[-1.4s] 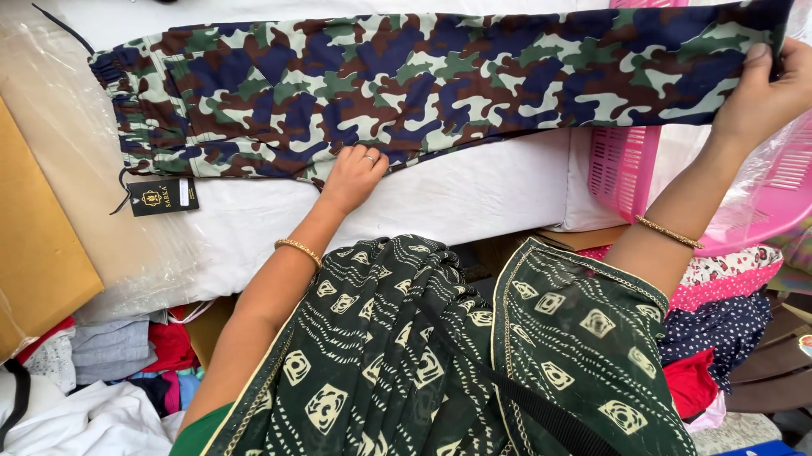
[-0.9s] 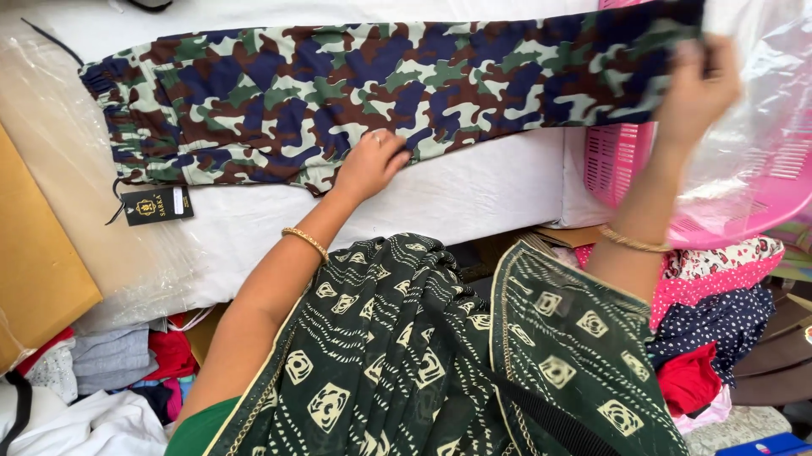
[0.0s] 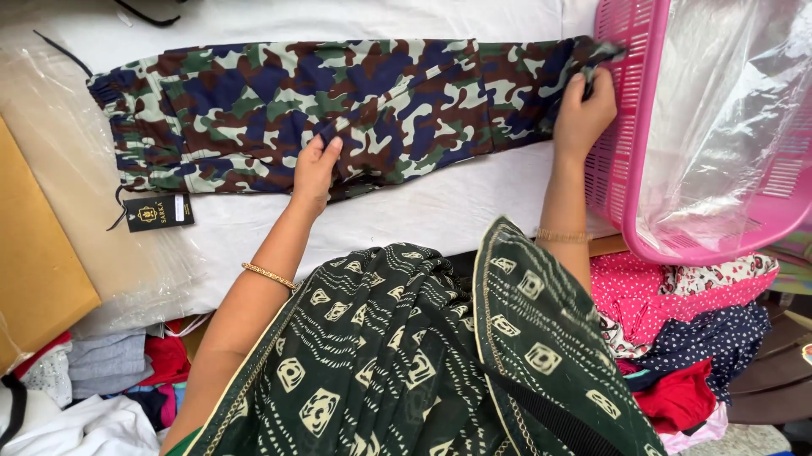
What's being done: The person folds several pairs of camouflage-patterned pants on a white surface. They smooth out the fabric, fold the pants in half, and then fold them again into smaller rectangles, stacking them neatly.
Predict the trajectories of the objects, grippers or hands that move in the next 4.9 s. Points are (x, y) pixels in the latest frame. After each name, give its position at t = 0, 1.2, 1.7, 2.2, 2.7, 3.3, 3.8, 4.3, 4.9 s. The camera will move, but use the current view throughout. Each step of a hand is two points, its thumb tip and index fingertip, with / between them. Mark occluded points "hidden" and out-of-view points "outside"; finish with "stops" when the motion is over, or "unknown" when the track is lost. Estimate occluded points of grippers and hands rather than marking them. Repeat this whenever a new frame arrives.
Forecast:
navy, green and maroon camouflage pants: (355, 111) (391, 110) (312, 118) (303, 122) (307, 122) (310, 126) (312, 124) (296, 126) (246, 135)
left hand: (339, 140)/(346, 131) (351, 158)/(340, 120) (330, 126)/(332, 105) (315, 141)/(300, 98) (334, 147)/(320, 108) (328, 153)/(323, 119) (328, 152)/(320, 117) (362, 139)/(355, 116) (180, 148)/(128, 102)
right hand: (580, 77)/(584, 74) (699, 68)/(707, 60) (464, 92)/(467, 77) (429, 99)/(425, 87) (424, 100)/(443, 65) (467, 85)/(467, 69) (411, 117)/(423, 80) (414, 117)/(424, 98) (352, 161)/(347, 155)

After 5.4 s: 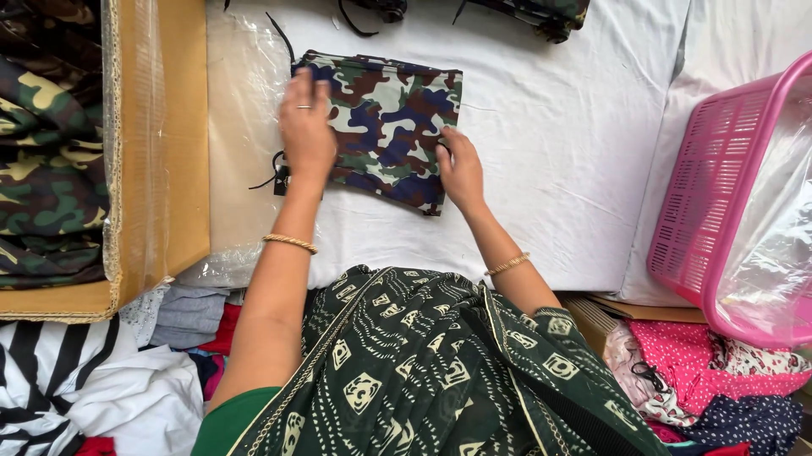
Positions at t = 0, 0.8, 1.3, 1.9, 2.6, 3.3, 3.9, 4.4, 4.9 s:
navy, green and maroon camouflage pants: (378, 129) (375, 129) (373, 120) (388, 118) (456, 132) outside outside outside outside
left hand: (319, 108)/(322, 79) (353, 112)/(340, 71) (319, 115)/(288, 97) (338, 123)/(310, 100) (409, 156)/(397, 94) outside outside (554, 66)/(622, 50) (483, 136)/(540, 147)
right hand: (439, 146)/(442, 128) (413, 120)/(424, 86) (444, 125)/(441, 127) (445, 122)/(449, 119) (504, 159)/(512, 126) outside outside (629, 53)/(616, 47) (530, 152)/(527, 142)

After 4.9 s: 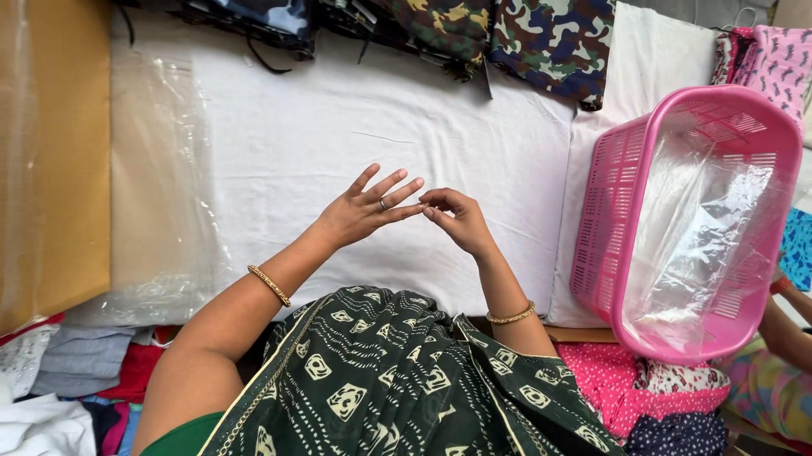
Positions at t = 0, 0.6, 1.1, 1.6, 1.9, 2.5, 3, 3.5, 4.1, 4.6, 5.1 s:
brown camouflage pants: hidden hidden outside outside (167, 84) (355, 128) (459, 191) (329, 160) (391, 182) (382, 190) (394, 192)
left hand: (379, 196)/(429, 206) (285, 195)/(325, 196) outside (159, 56)/(160, 42) (317, 221)/(320, 210) (218, 131)/(224, 127) (344, 195)/(362, 177) (203, 157)/(194, 150) (267, 176)/(263, 146) (333, 148)/(327, 143) (311, 226)/(343, 211)
right hand: (426, 209)/(423, 200) (343, 202)/(345, 195) (320, 233)/(311, 236) (284, 234)/(283, 196) (315, 165)/(296, 149) (574, 203)/(570, 171) (485, 243)/(495, 187) (449, 178)/(480, 164) (530, 206)/(534, 185) (392, 192)/(395, 173) (407, 218)/(397, 199)

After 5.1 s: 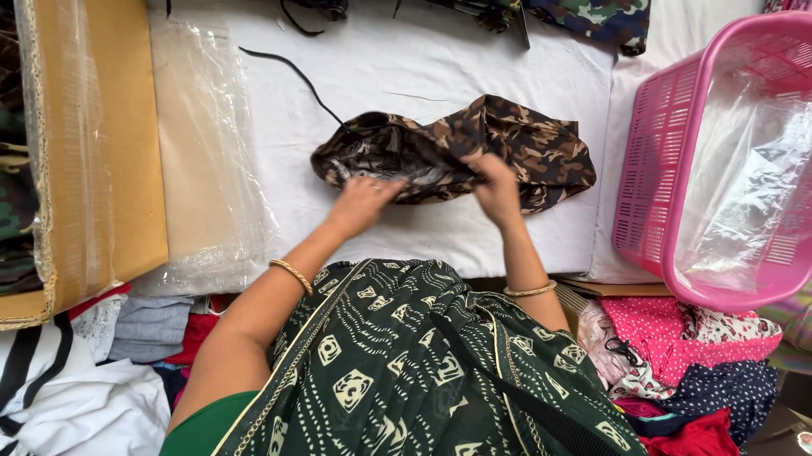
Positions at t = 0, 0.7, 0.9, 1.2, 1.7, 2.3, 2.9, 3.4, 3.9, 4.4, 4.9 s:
brown camouflage pants: (457, 155) (434, 154) (431, 154) (436, 149) (468, 145) (448, 165) (429, 146) (431, 155) (424, 159) (419, 160) (429, 159)
left hand: (372, 197)/(404, 179) (304, 95)/(306, 88) (304, 101)/(308, 92) (324, 108)/(331, 95) (350, 168)/(342, 132) (345, 169)/(353, 162) (300, 93)/(303, 72) (332, 125)/(321, 98) (320, 155)/(299, 119) (250, 151)/(241, 131) (326, 168)/(340, 153)
right hand: (473, 180)/(463, 161) (380, 251)/(368, 246) (380, 251)/(365, 245) (387, 223)/(374, 214) (542, 115)/(536, 105) (556, 111)/(554, 102) (420, 229)/(403, 220) (372, 205)/(364, 196) (368, 244)/(356, 235) (364, 244)/(355, 235) (378, 173)/(374, 162)

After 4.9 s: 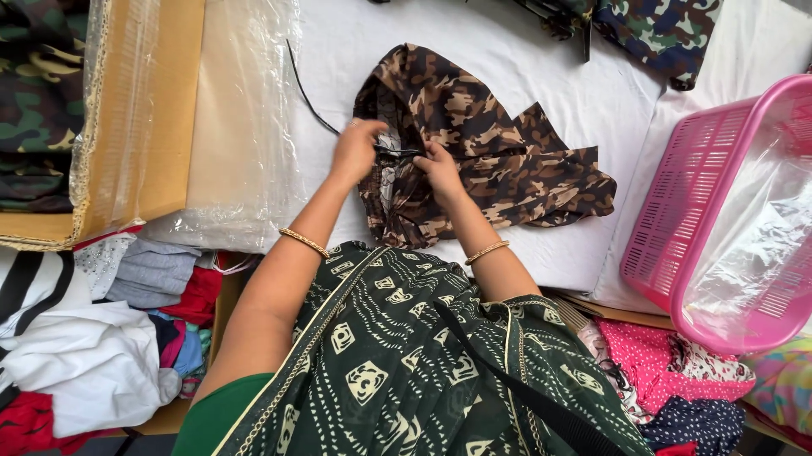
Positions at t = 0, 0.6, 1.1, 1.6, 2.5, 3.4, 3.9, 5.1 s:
brown camouflage pants: (472, 155) (475, 152) (469, 156) (477, 154) (471, 151) (429, 133) (503, 119) (498, 124)
left hand: (367, 139)/(384, 127) (391, 141)/(391, 130) (314, 96)/(314, 89) (392, 66)/(385, 56) (357, 104)/(359, 87) (253, 64)/(240, 48) (378, 41)/(352, 4) (366, 40)/outside
right hand: (416, 157)/(414, 145) (424, 150)/(415, 147) (418, 250)/(411, 235) (402, 237)/(388, 221) (495, 193)/(489, 174) (571, 175)/(579, 164) (630, 139)/(640, 129) (541, 143)/(548, 130)

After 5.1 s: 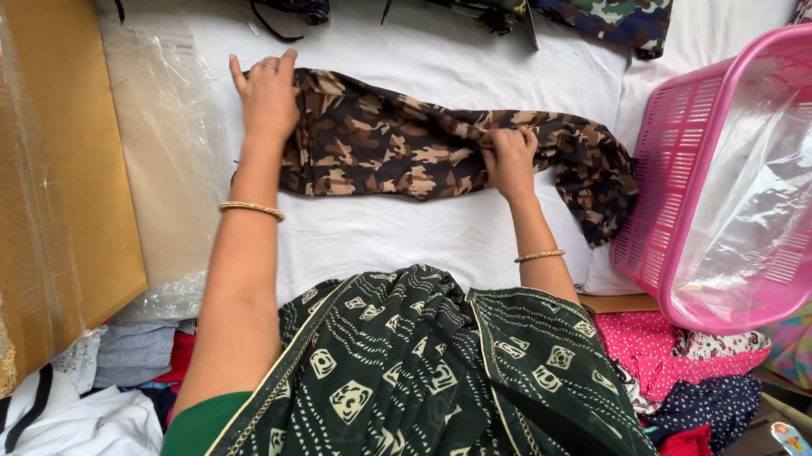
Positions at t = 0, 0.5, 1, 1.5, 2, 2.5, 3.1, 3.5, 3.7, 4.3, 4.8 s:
brown camouflage pants: (431, 142) (432, 145) (422, 145) (402, 159) (423, 141) (422, 136) (423, 136) (439, 139) (437, 142) (468, 142) (377, 130)
left hand: (279, 88)/(288, 45) (277, 103)/(275, 91) (270, 123)/(266, 108) (239, 138)/(232, 128) (279, 82)/(271, 77) (276, 150)/(247, 155) (365, 157)/(352, 117) (374, 146)/(356, 112) (454, 156)/(450, 115) (471, 169)/(459, 128) (320, 142)/(340, 130)
right hand: (483, 151)/(486, 138) (499, 146)/(503, 141) (522, 150)/(528, 142) (552, 180)/(557, 171) (518, 108)/(520, 100) (436, 150)/(445, 121) (395, 175)/(393, 145) (611, 197)/(622, 183) (612, 210)/(624, 204) (704, 162)/(706, 154) (608, 140)/(601, 131)

